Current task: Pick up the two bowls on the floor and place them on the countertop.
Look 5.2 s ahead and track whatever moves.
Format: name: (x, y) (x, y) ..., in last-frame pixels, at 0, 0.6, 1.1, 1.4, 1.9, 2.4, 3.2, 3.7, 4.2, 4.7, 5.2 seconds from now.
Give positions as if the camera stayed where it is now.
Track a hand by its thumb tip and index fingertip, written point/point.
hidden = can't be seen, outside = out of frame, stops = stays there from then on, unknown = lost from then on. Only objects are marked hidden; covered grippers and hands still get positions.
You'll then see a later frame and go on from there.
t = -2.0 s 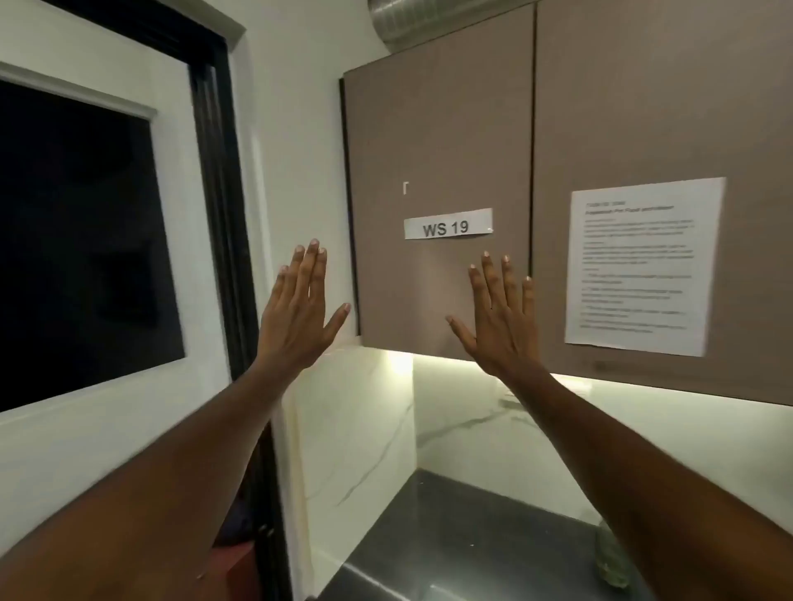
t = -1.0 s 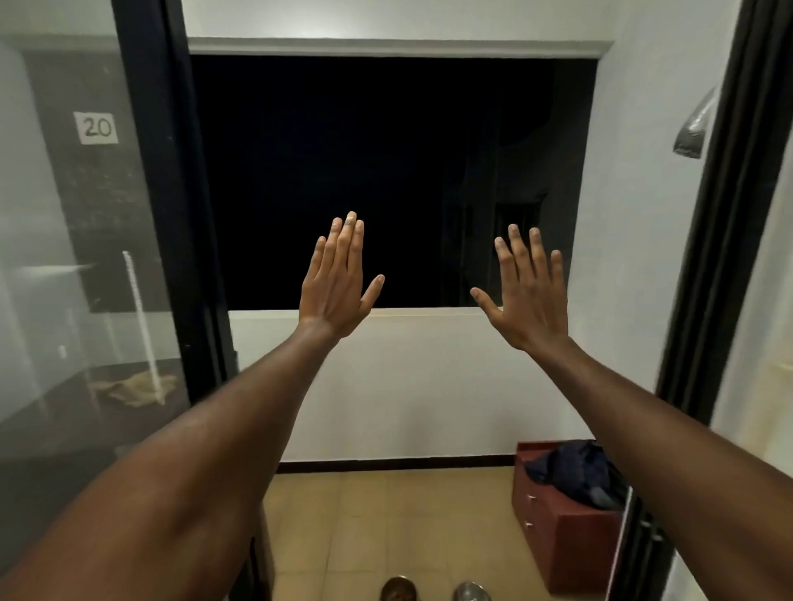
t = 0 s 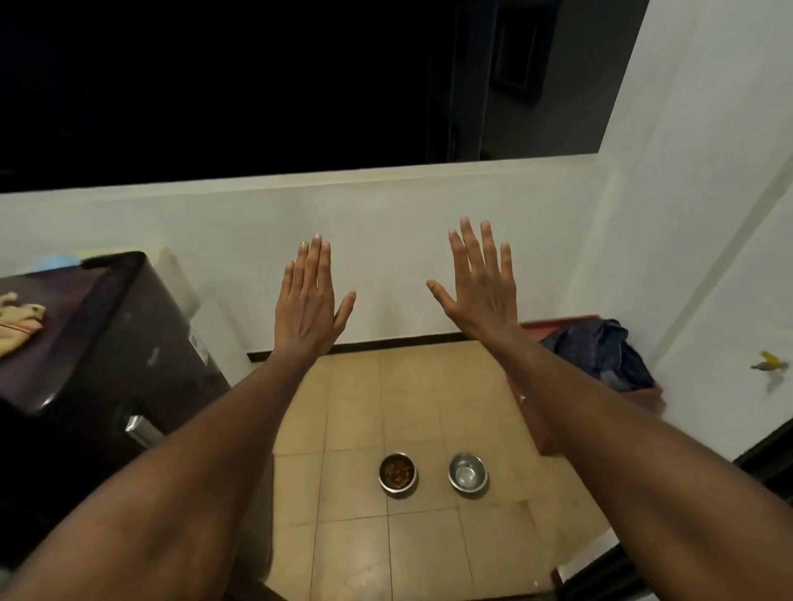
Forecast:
steel bowl with kibble: (398, 473) (398, 473) (398, 473) (398, 473) (407, 466) (409, 433) (418, 269) (420, 198) (449, 241) (687, 355) outside
steel water bowl: (467, 473) (467, 473) (467, 473) (467, 473) (459, 467) (460, 439) (496, 268) (531, 196) (629, 280) outside hidden
left hand: (351, 291)/(320, 247) (391, 370)/(371, 346) (395, 440)/(381, 428) (391, 464)/(377, 467) (393, 469)/(394, 480) (398, 438)/(398, 445) (398, 278)/(403, 287) (391, 205)/(395, 216) (405, 241)/(409, 255) (627, 342)/(622, 358) outside
right hand: (430, 280)/(456, 233) (437, 368)/(450, 343) (450, 435)/(463, 423) (471, 460)/(486, 458) (475, 476)/(472, 487) (474, 450)/(470, 454) (518, 276)/(510, 282) (564, 211)/(558, 211) (678, 317)/(663, 313) outside unknown

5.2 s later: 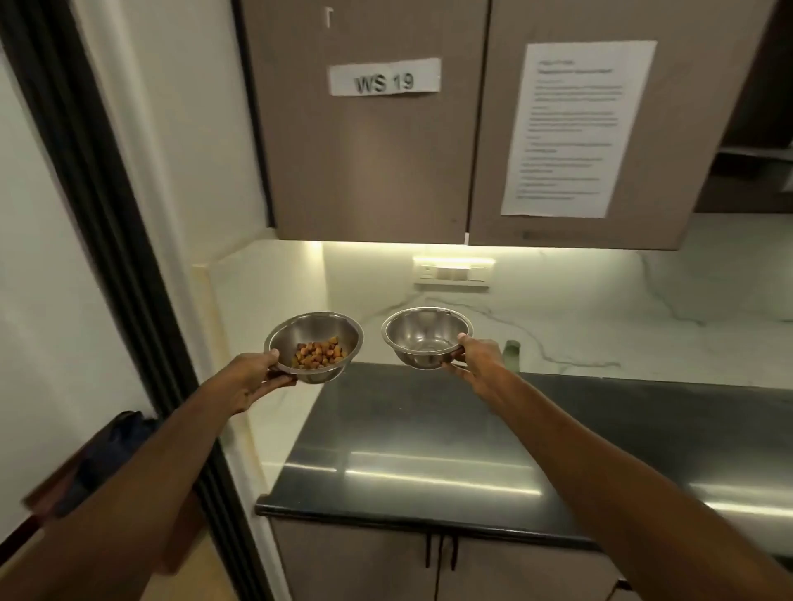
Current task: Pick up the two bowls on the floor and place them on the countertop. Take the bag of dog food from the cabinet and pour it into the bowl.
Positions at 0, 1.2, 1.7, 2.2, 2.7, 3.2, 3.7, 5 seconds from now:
steel bowl with kibble: (313, 346) (437, 408) stops
steel water bowl: (428, 336) (513, 412) (515, 402) stops
brown cabinet door with instruction sheet: (607, 112) (607, 112) (607, 112) (634, 14) outside outside outside (769, 134)
yellow dog food bag: hidden hidden hidden hidden hidden (566, 139) (566, 139) (556, 160)
left hand: (277, 357)/(284, 368) (419, 425)/(420, 434) (432, 320)/(431, 324) (474, 218)/(477, 230) (531, 256)/(520, 272) (692, 258)/(686, 222) (525, 183)/(507, 177) (556, 177)/(533, 173)
right hand: (460, 341)/(455, 349) (538, 423)/(532, 433) (534, 298)/(510, 300) (541, 226)/(529, 221) (573, 112)/(635, 64) outside outside (603, 137)/(585, 156)

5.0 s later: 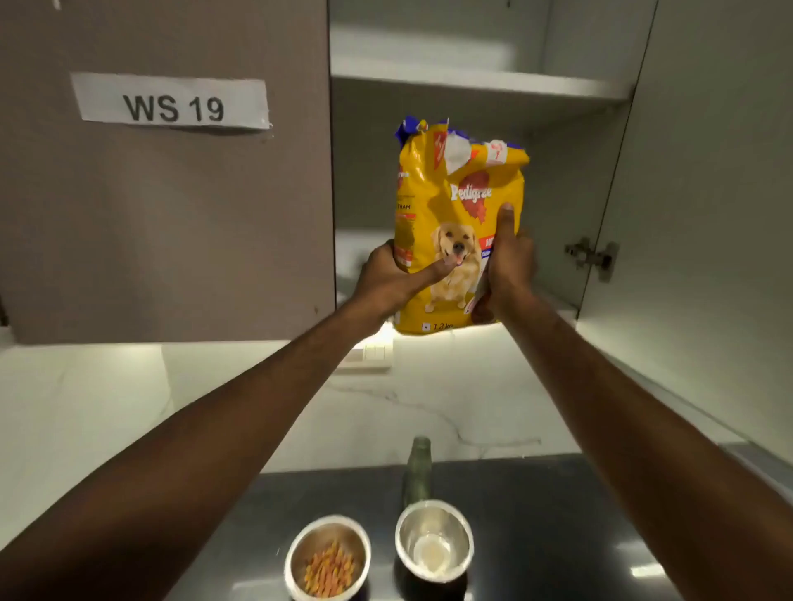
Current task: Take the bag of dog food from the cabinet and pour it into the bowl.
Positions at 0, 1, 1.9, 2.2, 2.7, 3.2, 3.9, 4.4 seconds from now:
yellow dog food bag: (456, 232) (378, 580) (381, 582) (379, 592) (374, 574) (388, 544) (379, 536) (375, 538)
left hand: (458, 256)/(430, 244) outside/(360, 583) (347, 594)/(338, 555) (355, 591)/(344, 588) (311, 555)/(342, 564) (330, 560)/(370, 568) (330, 549)/(371, 556) (327, 551)/(369, 557)
right hand: (513, 202)/(493, 222) (419, 549)/(412, 550) (409, 583)/(403, 522) (401, 577)/(408, 545) (376, 503)/(386, 508) (348, 490)/(368, 486) (341, 490)/(360, 475) (334, 493)/(356, 476)

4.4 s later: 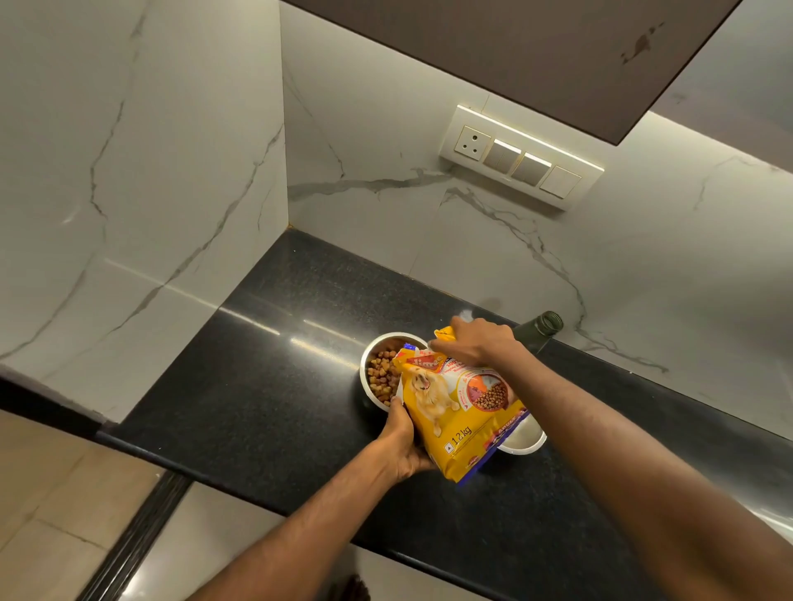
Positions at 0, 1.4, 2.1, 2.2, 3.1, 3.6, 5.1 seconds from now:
yellow dog food bag: (456, 405) (444, 426) (428, 451) (431, 447) (437, 441) (436, 440) (451, 282)
left hand: (403, 389)/(439, 411) (396, 385)/(424, 405) (427, 433)/(431, 432) (439, 432)/(431, 418) (476, 508)/(478, 451) (423, 495)/(415, 391) (445, 243)/(445, 209)
right hand: (429, 340)/(454, 328) (475, 369)/(491, 363) (502, 467)/(512, 443) (510, 461)/(513, 448) (508, 475)/(523, 432) (485, 487)/(504, 441) (536, 270)/(547, 257)

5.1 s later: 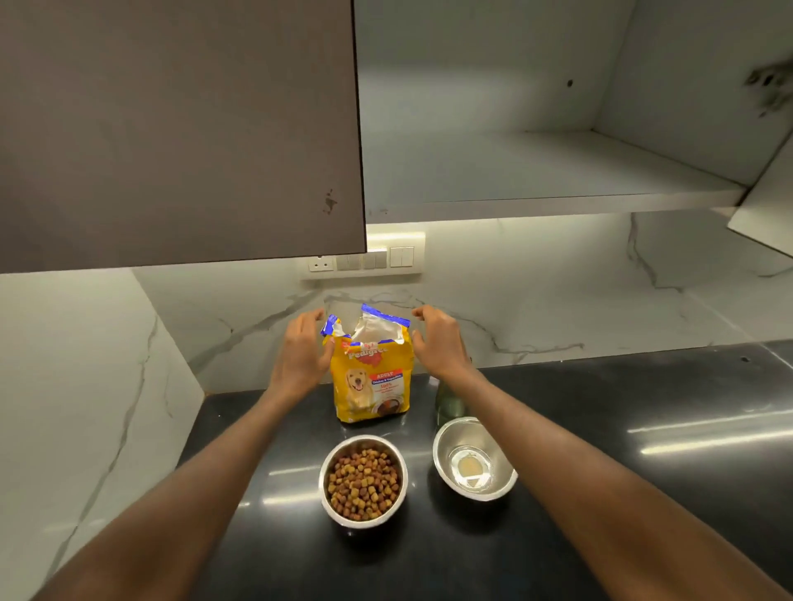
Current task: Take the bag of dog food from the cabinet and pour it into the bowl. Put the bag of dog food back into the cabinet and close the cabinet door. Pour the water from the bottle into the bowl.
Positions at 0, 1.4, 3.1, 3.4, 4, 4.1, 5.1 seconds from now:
brown cabinet door with instruction sheet: (768, 211) hidden hidden (499, 214) stops
green bottle: (450, 399) (450, 399) (450, 399) (450, 399) (450, 399) (453, 385) (496, 387)

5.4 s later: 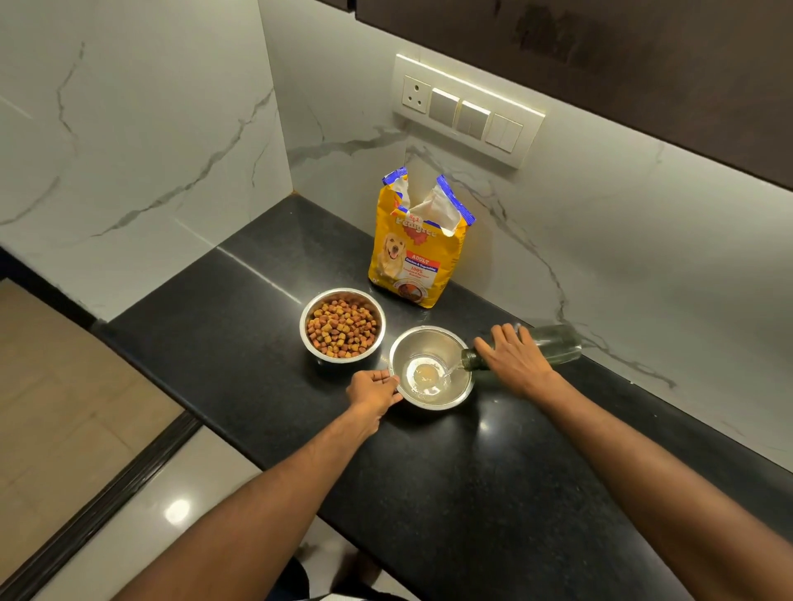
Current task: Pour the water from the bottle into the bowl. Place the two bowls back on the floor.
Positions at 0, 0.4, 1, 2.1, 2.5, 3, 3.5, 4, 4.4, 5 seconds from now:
steel bowl with kibble: (342, 326) (342, 326) (342, 326) (342, 326) (342, 326) (345, 326) (342, 325) (305, 341) (128, 371) outside
steel water bowl: (431, 368) (431, 368) (431, 368) (431, 368) (431, 368) (431, 368) (431, 367) (409, 363) (267, 356) outside
green bottle: (525, 347) (530, 344) (527, 333) (493, 292) (491, 304) (489, 311) (488, 311) (488, 311) (488, 311) hidden
left hand: (397, 382)/(392, 377) (396, 382)/(392, 377) (395, 383)/(391, 377) (337, 367)/(347, 379) (317, 366)/(324, 377) (319, 349)/(323, 359) (323, 349)/(325, 352) (275, 363)/(282, 363) (90, 407)/(105, 404) outside
right hand: (503, 366)/(484, 338) (503, 359)/(484, 332) (491, 349)/(478, 328) (478, 299)/(502, 276) (480, 296)/(509, 280) (476, 311)/(515, 286) (467, 379)/(458, 395) (440, 372)/(432, 379) (303, 356)/(293, 364) outside

